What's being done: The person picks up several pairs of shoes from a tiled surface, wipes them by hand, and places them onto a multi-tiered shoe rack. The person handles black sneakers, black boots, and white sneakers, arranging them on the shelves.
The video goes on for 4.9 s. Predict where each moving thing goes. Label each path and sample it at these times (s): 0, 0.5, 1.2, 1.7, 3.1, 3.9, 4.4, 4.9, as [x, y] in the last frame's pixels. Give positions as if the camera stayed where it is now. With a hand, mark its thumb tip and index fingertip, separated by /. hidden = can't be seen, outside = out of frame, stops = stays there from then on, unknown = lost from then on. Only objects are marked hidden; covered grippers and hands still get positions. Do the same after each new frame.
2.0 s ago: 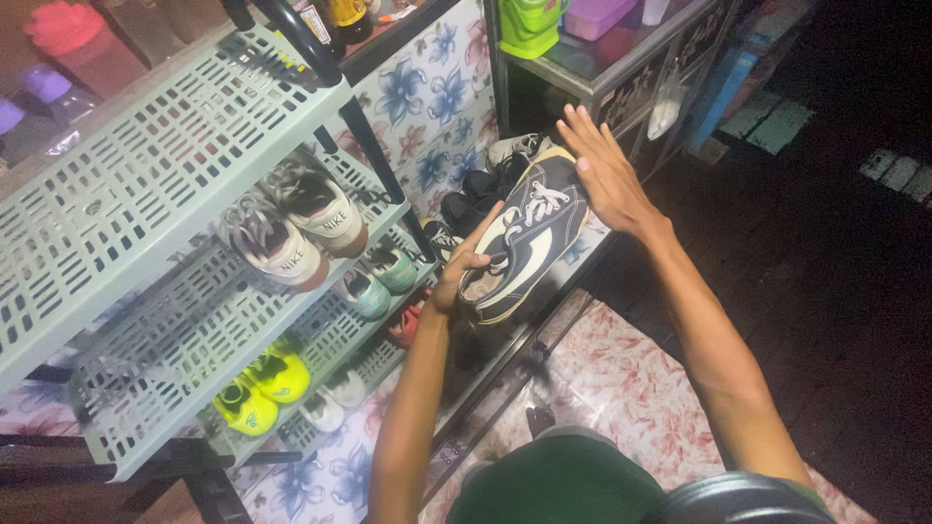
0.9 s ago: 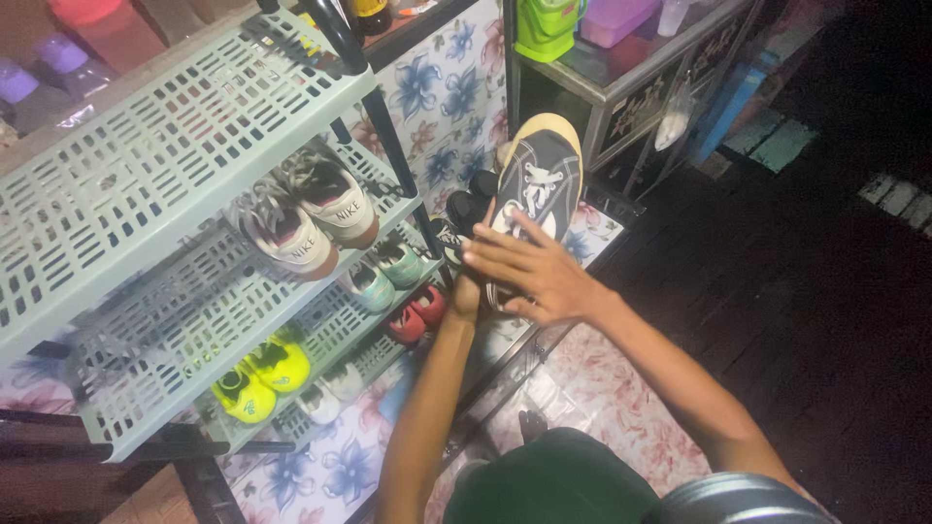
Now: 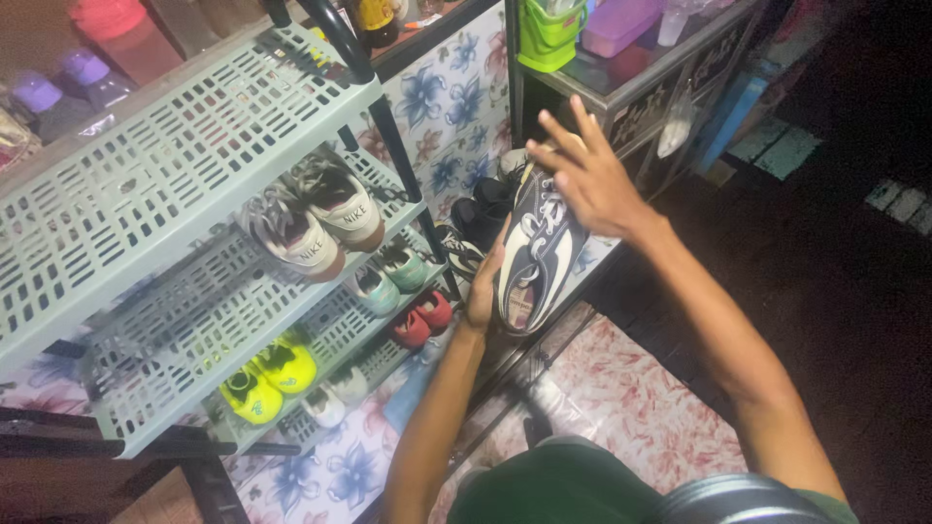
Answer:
black sneaker with white swoosh: [539, 247] [505, 218] [317, 346] [200, 321] [214, 314] stops
black sneaker with white swoosh: [460, 252] [460, 252] [460, 252] [460, 252] [460, 252] [460, 252] [466, 253] [492, 263]
left hand: [499, 245]/[519, 213] [472, 252]/[475, 215] [315, 390]/[287, 359] [200, 342]/[183, 324] [249, 371]/[210, 365] [504, 305]/[486, 299] [526, 331]/[498, 318] [546, 282]/[521, 250]
right hand: [556, 173]/[532, 143] [485, 330]/[486, 285] [387, 434]/[393, 414] [224, 387]/[226, 360] [306, 366]/[281, 341] [489, 298]/[483, 268] [490, 297]/[489, 280] [521, 293]/[515, 267]

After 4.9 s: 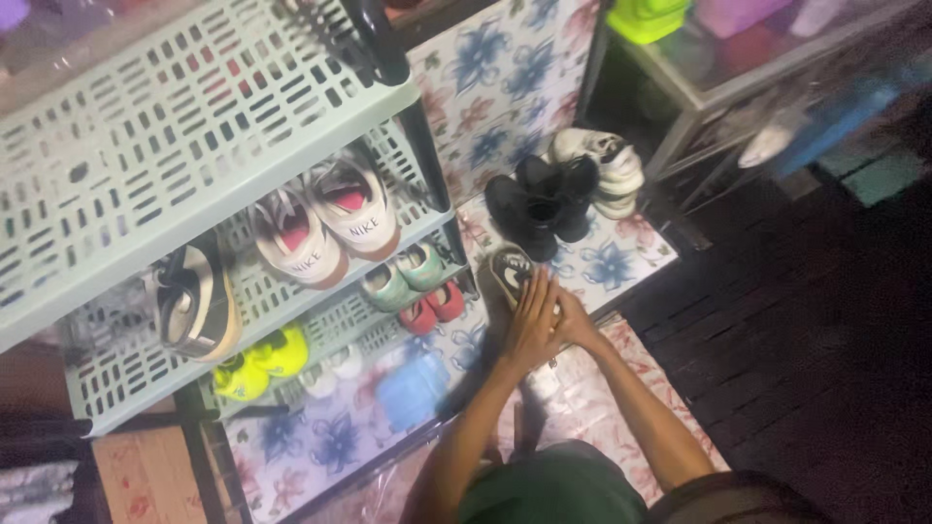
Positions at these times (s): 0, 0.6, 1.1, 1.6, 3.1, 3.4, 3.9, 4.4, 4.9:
black sneaker with white swoosh: [515, 278] [560, 231] [611, 274] [607, 274] [580, 232] [574, 257] [576, 249] [573, 216] [573, 211]
left hand: [570, 321]/[552, 276] [603, 269]/[602, 203] [583, 176]/[583, 122] [578, 185]/[581, 127] [523, 223]/[557, 231] [524, 245]/[579, 229] [537, 247]/[567, 217] [515, 235]/[540, 195] [523, 239]/[534, 197]
right hand: [540, 313]/[541, 280] [604, 325]/[606, 308] [660, 372]/[663, 356] [655, 365]/[660, 351] [574, 299]/[550, 246] [689, 191]/[674, 134] [638, 208]/[630, 161] [516, 340]/[510, 316] [524, 333]/[533, 294]

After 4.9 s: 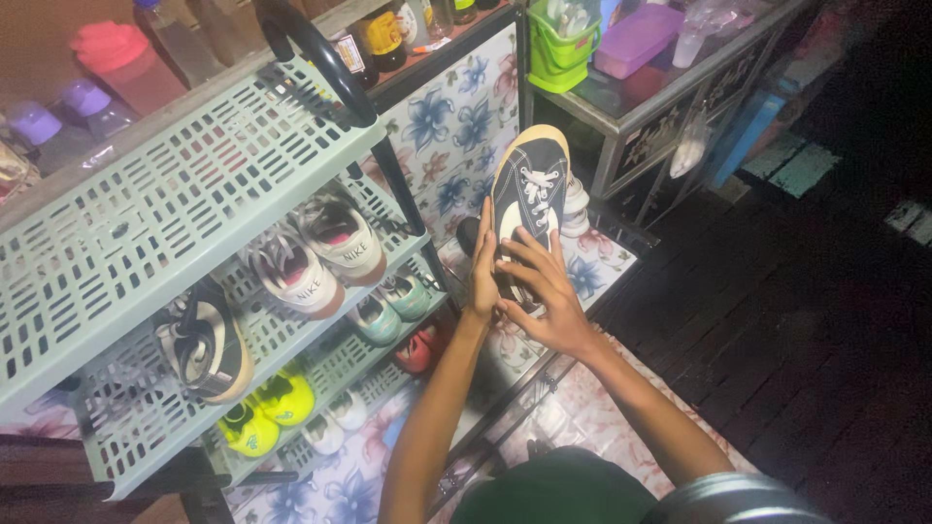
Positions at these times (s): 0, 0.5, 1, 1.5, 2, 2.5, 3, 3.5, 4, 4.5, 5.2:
black sneaker with white swoosh: [527, 211] [541, 232] [566, 270] [521, 258] [355, 363] [129, 442] [143, 382] [169, 374] [165, 377] [155, 384] [154, 378]
left hand: [487, 231]/[489, 199] [511, 245]/[525, 217] [523, 292]/[531, 245] [482, 302]/[477, 252] [342, 439]/[315, 389] [130, 489]/[106, 467] [133, 406]/[121, 387] [143, 402]/[139, 378] [155, 399]/[171, 394] [139, 409]/[162, 401] [271, 387]/[211, 383]
right hand: [501, 304]/[501, 267] [559, 244]/[514, 234] [581, 165]/[550, 158] [526, 337]/[489, 309] [409, 479]/[403, 461] outside/[159, 514] [139, 455]/[117, 438] [152, 424]/[121, 409] [205, 391]/[188, 361] [211, 392]/[187, 363] [306, 397]/[269, 366]

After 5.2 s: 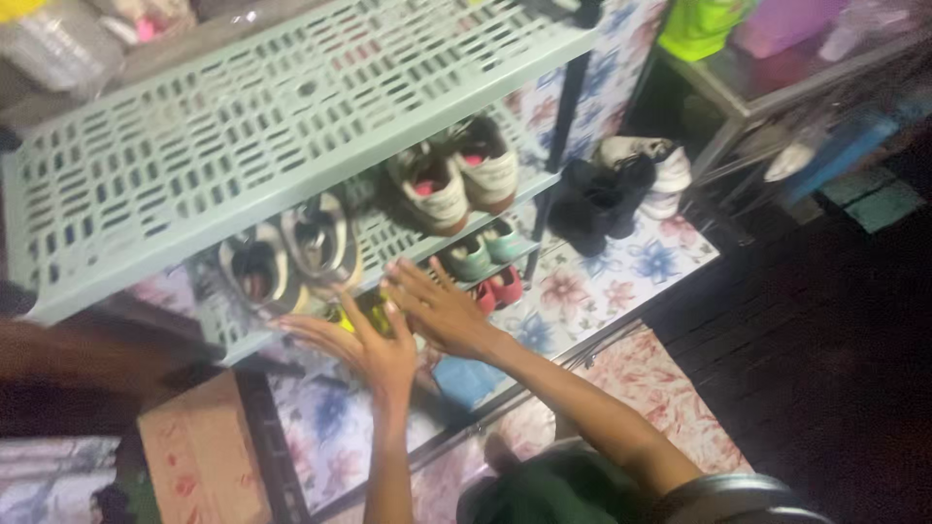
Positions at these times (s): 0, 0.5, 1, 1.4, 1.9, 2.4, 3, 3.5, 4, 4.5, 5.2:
black lace-up boot: [581, 208] [581, 208] [581, 208] [581, 208] [581, 208] [581, 208] [581, 208] [580, 224] [592, 270] [585, 279] [612, 257]
left hand: [386, 303]/[339, 283] [506, 292]/[489, 259] [604, 307]/[594, 281] [634, 288]/[624, 262] [614, 238]/[603, 205] [608, 239]/[600, 208] [608, 246]/[601, 217] [628, 271]/[614, 234] [651, 316]/[634, 277] [625, 320]/[636, 282] [716, 245]/[699, 199]
right hand: [407, 321]/[385, 282] [513, 312]/[501, 273] [608, 326]/[604, 286] [629, 305]/[630, 271] [609, 242]/[611, 207] [608, 242]/[605, 210] [608, 239]/[603, 216] [624, 248]/[615, 232] [643, 294]/[642, 277] [618, 290]/[638, 268] [663, 237]/[676, 225]

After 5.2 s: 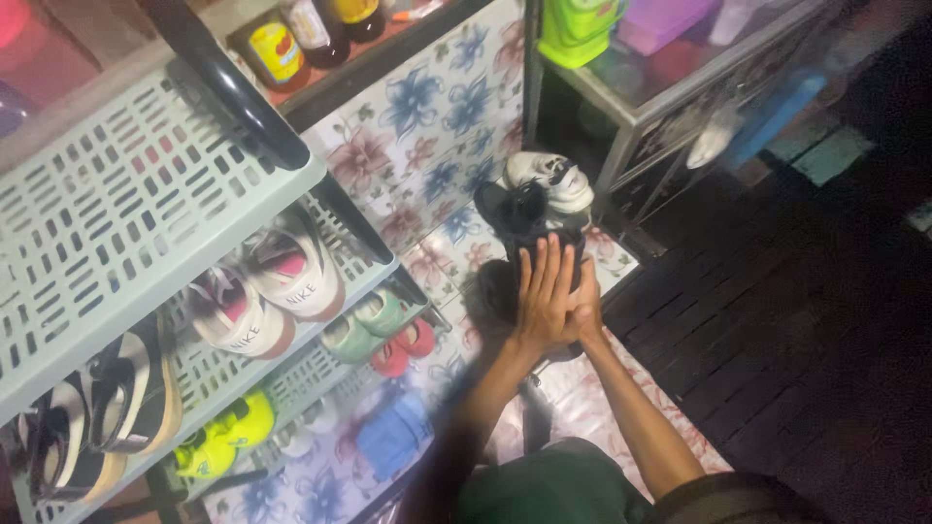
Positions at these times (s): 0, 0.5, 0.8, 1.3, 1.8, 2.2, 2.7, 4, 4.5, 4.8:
black lace-up boot: [527, 284] [554, 250] [596, 202] [638, 159] [702, 153] [731, 174] [728, 177] [527, 197] [497, 198] [480, 196]
left hand: [588, 304]/[566, 249] [671, 311]/[654, 189] [716, 333]/[694, 209] [741, 369]/[731, 224] [744, 387]/[754, 239] [704, 367]/[720, 252] [616, 271]/[588, 135] [548, 307]/[519, 193] [505, 282]/[501, 210] [462, 283]/[463, 200]
right hand: [554, 278]/[572, 258] [607, 265]/[634, 228] [667, 224]/[676, 187] [763, 187]/[747, 168] [886, 195]/[831, 174] outside/[854, 174] outside/[859, 138] [605, 371]/[642, 168] [534, 311]/[610, 178] [495, 336]/[555, 276]

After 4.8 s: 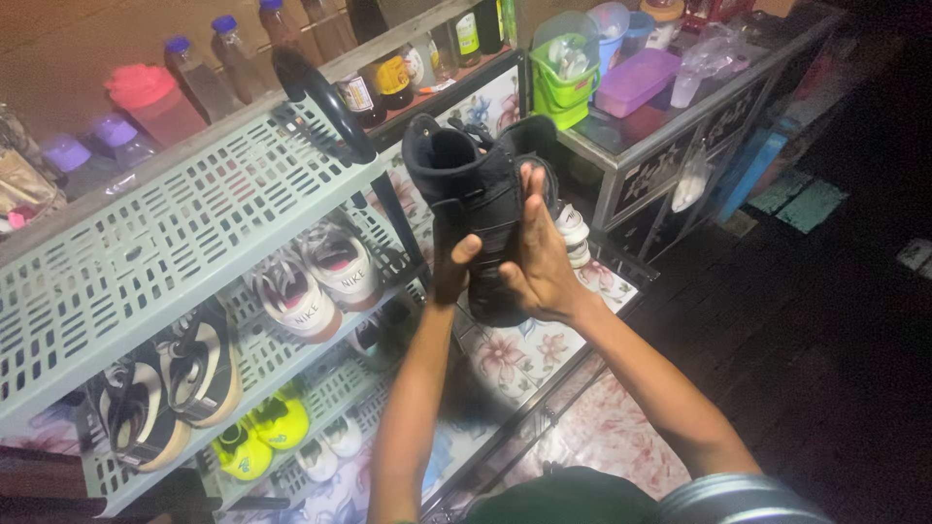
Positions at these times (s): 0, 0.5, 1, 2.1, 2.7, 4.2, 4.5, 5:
black lace-up boot: [485, 218] [482, 232] [499, 263] [517, 267] [520, 267] [510, 268] [513, 262] [511, 257]
left hand: [477, 240]/[474, 189] [474, 261]/[464, 214] [504, 301]/[466, 242] [502, 274]/[494, 269] [513, 278]/[503, 272] [506, 262]/[458, 241] [504, 268]/[464, 248] [512, 279]/[478, 252]
right hand: [504, 265]/[539, 198] [550, 255]/[542, 178] [558, 205]/[510, 176] [578, 245]/[574, 246] [536, 259]/[528, 255] [445, 244]/[450, 218] [431, 262]/[440, 233] [442, 269]/[445, 244]

